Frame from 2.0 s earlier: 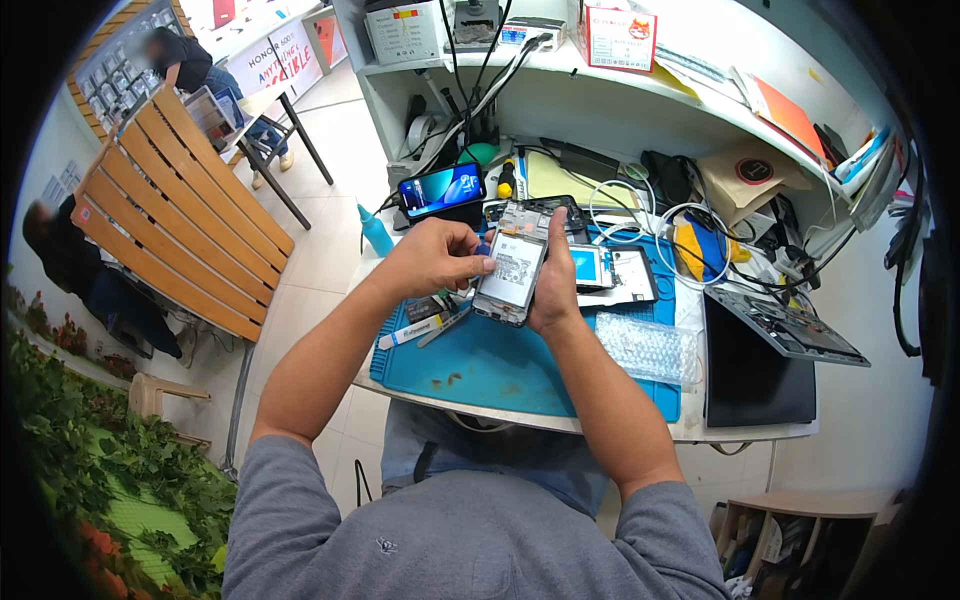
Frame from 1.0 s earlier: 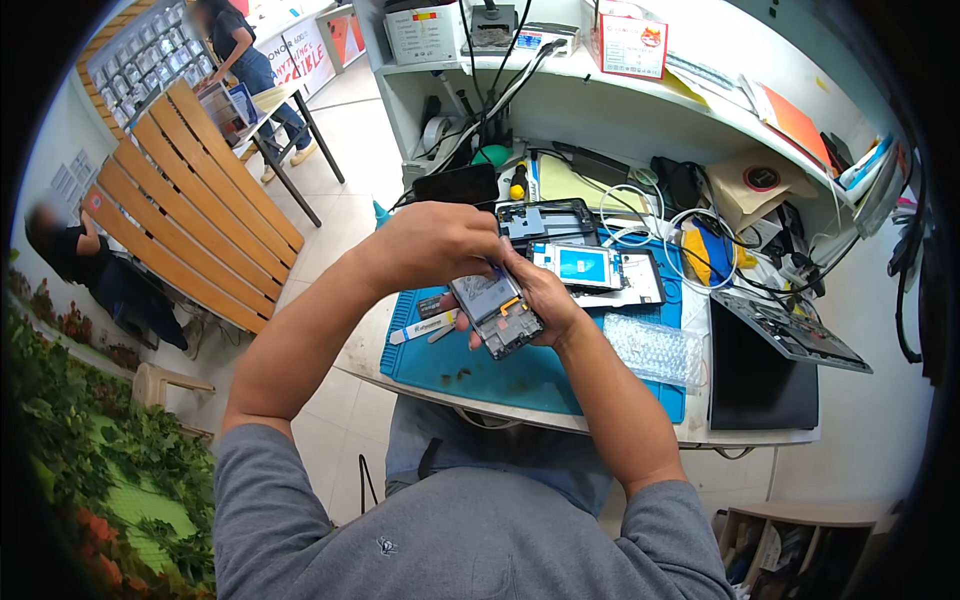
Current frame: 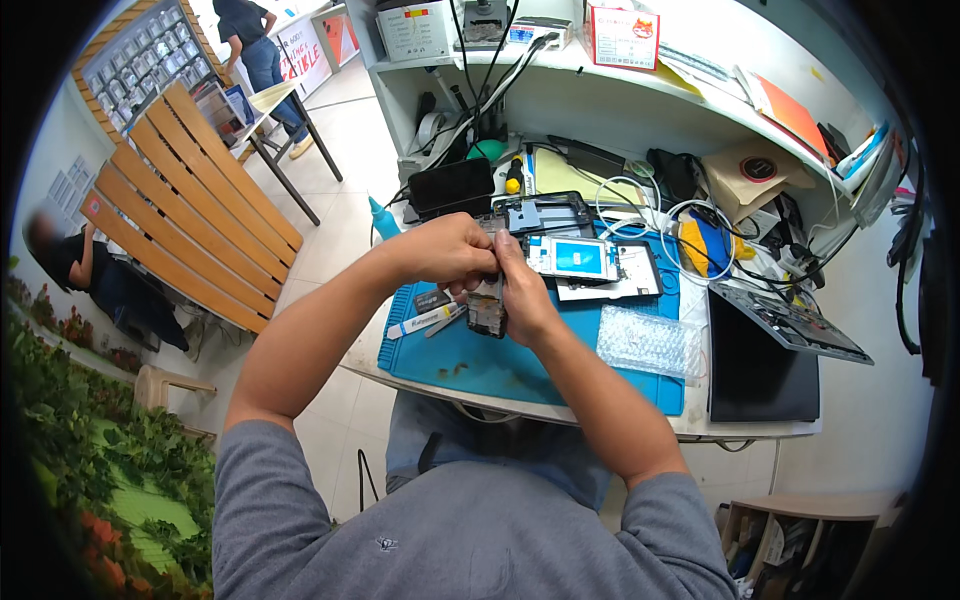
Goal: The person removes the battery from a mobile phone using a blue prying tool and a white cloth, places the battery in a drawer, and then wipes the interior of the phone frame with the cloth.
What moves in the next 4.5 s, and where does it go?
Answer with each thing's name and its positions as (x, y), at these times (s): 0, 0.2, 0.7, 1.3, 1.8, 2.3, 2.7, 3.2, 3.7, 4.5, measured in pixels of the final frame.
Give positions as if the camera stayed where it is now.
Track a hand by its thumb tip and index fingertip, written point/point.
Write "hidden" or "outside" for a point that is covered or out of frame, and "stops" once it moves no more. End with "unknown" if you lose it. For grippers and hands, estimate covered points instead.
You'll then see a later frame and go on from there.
opened phone with white battery: (486, 288) (496, 306) (513, 340) (516, 341) (517, 341) (515, 329) (509, 326) (515, 330) (516, 332) (534, 360)
blue plastic prying pick: hidden hidden hidden hidden hidden hidden hidden (547, 303) (544, 306) (529, 320)
left hand: (499, 266)/(476, 283) (508, 282)/(483, 304) (520, 308)/(506, 337) (517, 313)/(510, 340) (520, 310)/(509, 338) (494, 305)/(474, 268) (496, 313)/(477, 271) (497, 314)/(479, 274) (499, 319)/(480, 280) (516, 325)/(514, 318)
right hand: (502, 232)/(467, 253) (507, 244)/(470, 274) (518, 277)/(497, 317) (516, 281)/(506, 325) (519, 278)/(504, 321) (553, 265)/(489, 291) (544, 292)/(527, 296) (544, 306)/(540, 306) (543, 308)/(539, 310) (531, 324)/(531, 322)

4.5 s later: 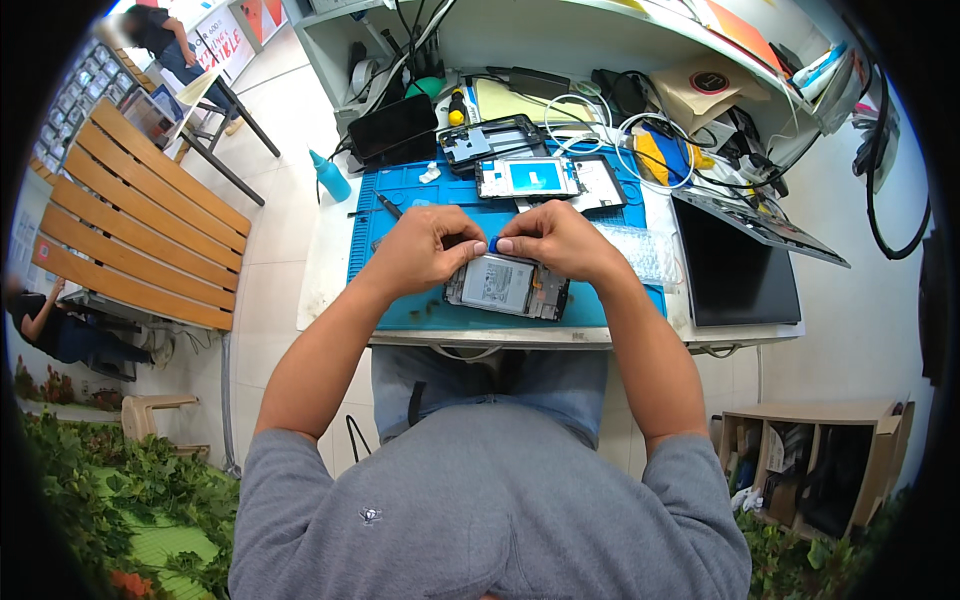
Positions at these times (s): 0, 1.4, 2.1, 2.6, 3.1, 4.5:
blue plastic prying pick: (495, 244) (496, 261) (504, 263) (504, 264) hidden (500, 261)
left hand: (482, 252)/(479, 245) (486, 276)/(480, 259) (497, 279)/(490, 262) (496, 274)/(490, 265) (486, 280)/(476, 274) (492, 275)/(488, 259)
right hand: (498, 249)/(498, 248) (517, 268)/(514, 259) (518, 276)/(517, 263) (523, 331)/(520, 269) (510, 329)/(515, 270) (517, 269)/(514, 260)

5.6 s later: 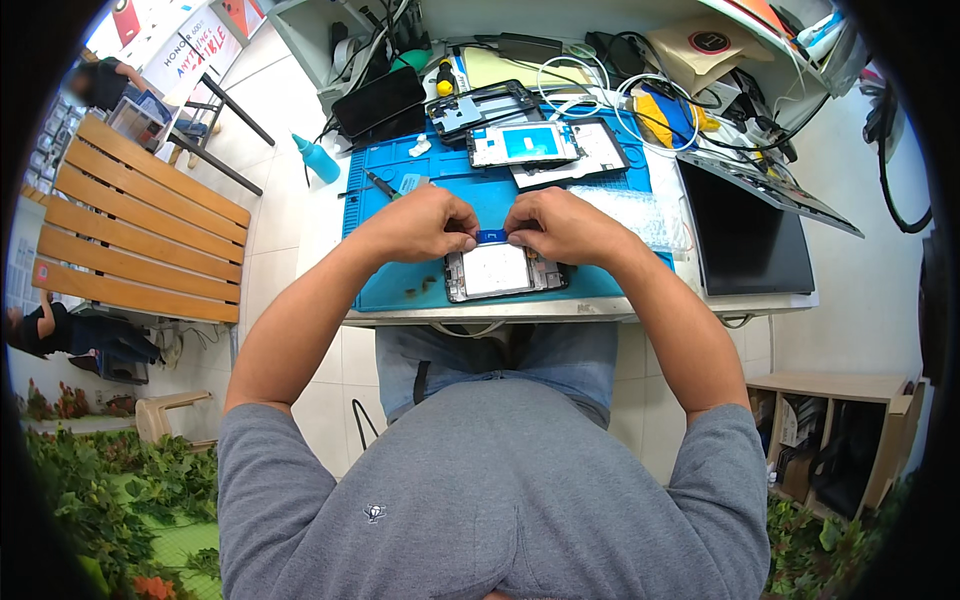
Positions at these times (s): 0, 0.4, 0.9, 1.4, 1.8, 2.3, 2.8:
light blue squeeze bottle: (318, 159) (318, 159) (318, 159) (318, 159) (318, 159) (328, 159) (413, 253)
left hand: (468, 249)/(467, 238) (471, 246)/(474, 233) (472, 245)/(480, 231) (476, 264)/(475, 233) (379, 186)/(348, 199) (349, 167)/(314, 158) (405, 271)/(405, 242)
right hand: (516, 242)/(511, 234) (515, 240)/(513, 231) (509, 249)/(505, 229) (501, 238)/(492, 229) (505, 242)/(497, 237) (504, 258)/(490, 244) (507, 262)/(497, 244)

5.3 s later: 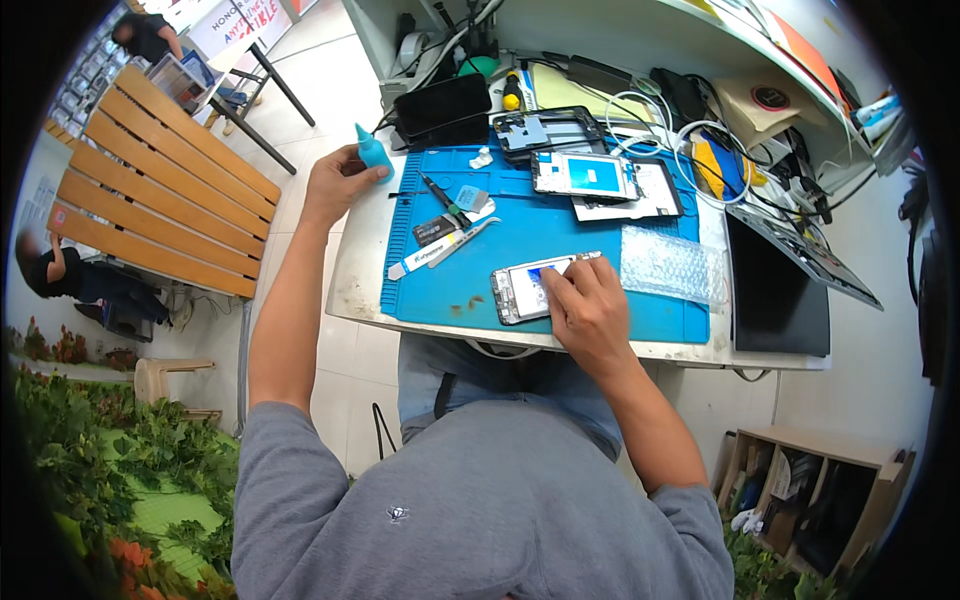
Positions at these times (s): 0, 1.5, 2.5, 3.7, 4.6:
opened phone with white battery: (545, 288) (565, 277) (548, 277) (563, 273) (557, 269)
blue plastic prying pick: (535, 276) (563, 260) (518, 264) (531, 276) hidden
left hand: (389, 170)/(377, 153) (540, 267)/(544, 255) (532, 285)/(496, 293) (540, 283)/(528, 313) (476, 275)/(476, 265)
right hand: (556, 292)/(550, 273) (581, 323)/(562, 303) (601, 237)/(533, 234) (584, 201)/(537, 235) (595, 202)/(519, 240)

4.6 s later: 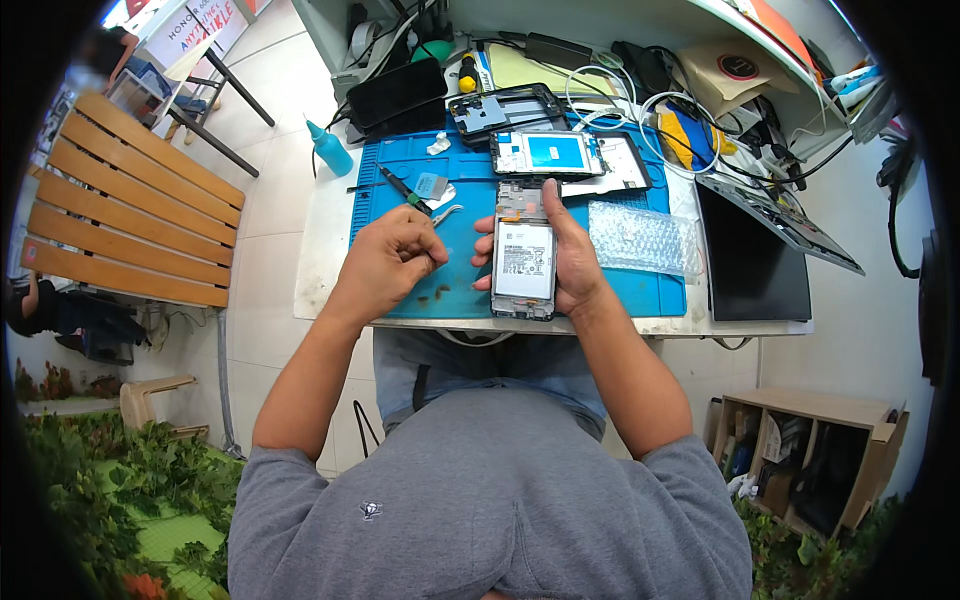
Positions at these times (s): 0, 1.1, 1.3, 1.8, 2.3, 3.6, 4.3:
opened phone with white battery: (523, 250) (535, 262) (539, 260) (559, 255) (564, 249) (559, 235) (547, 233)
blue plastic prying pick: hidden (488, 282) (484, 278) (413, 247) (353, 223) (381, 201) (381, 201)
flat metal pry tool with white and blue label: (389, 248) (389, 248) (389, 248) (389, 248) (389, 248) (401, 247) (416, 248)
left hand: (440, 264)/(440, 254) (492, 291)/(479, 284) (482, 278)/(466, 271) (370, 212)/(375, 204) (352, 231)/(348, 212) (385, 277)/(389, 219) (426, 261)/(430, 249)
right hand: (558, 180)/(482, 224) (574, 211)/(507, 225) (588, 209)/(517, 223) (611, 203)/(532, 212) (612, 198)/(538, 208) (635, 200)/(537, 187) (614, 187)/(519, 189)

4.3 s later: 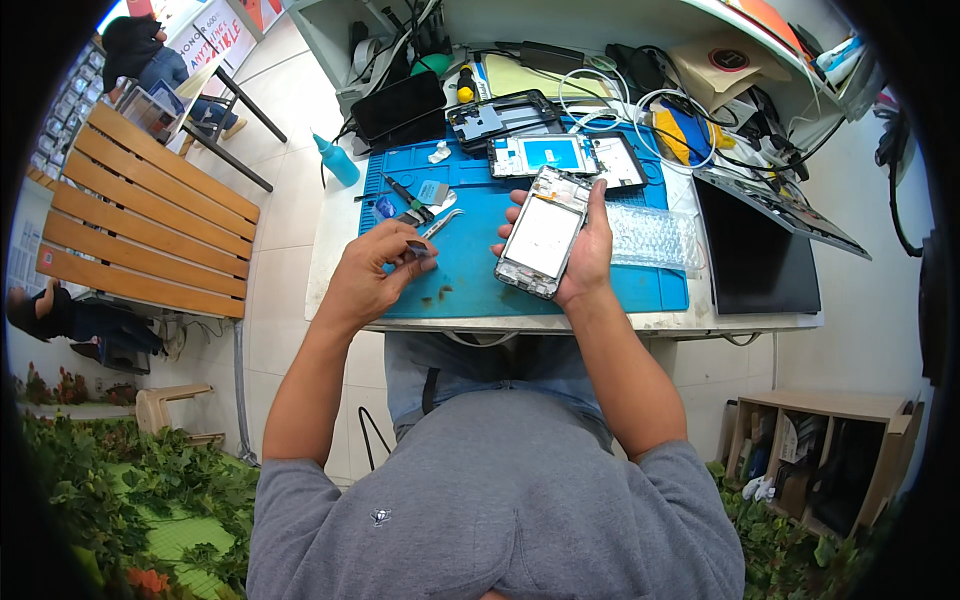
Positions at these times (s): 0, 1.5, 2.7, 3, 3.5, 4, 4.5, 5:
flat metal pry tool with white and blue label: (415, 249) (488, 291) (483, 291) (480, 315) (482, 319) stops
left hand: (428, 264)/(432, 251) (488, 289)/(504, 278) (486, 294)/(491, 281) (491, 296)/(493, 290) (493, 298)/(494, 293) stops

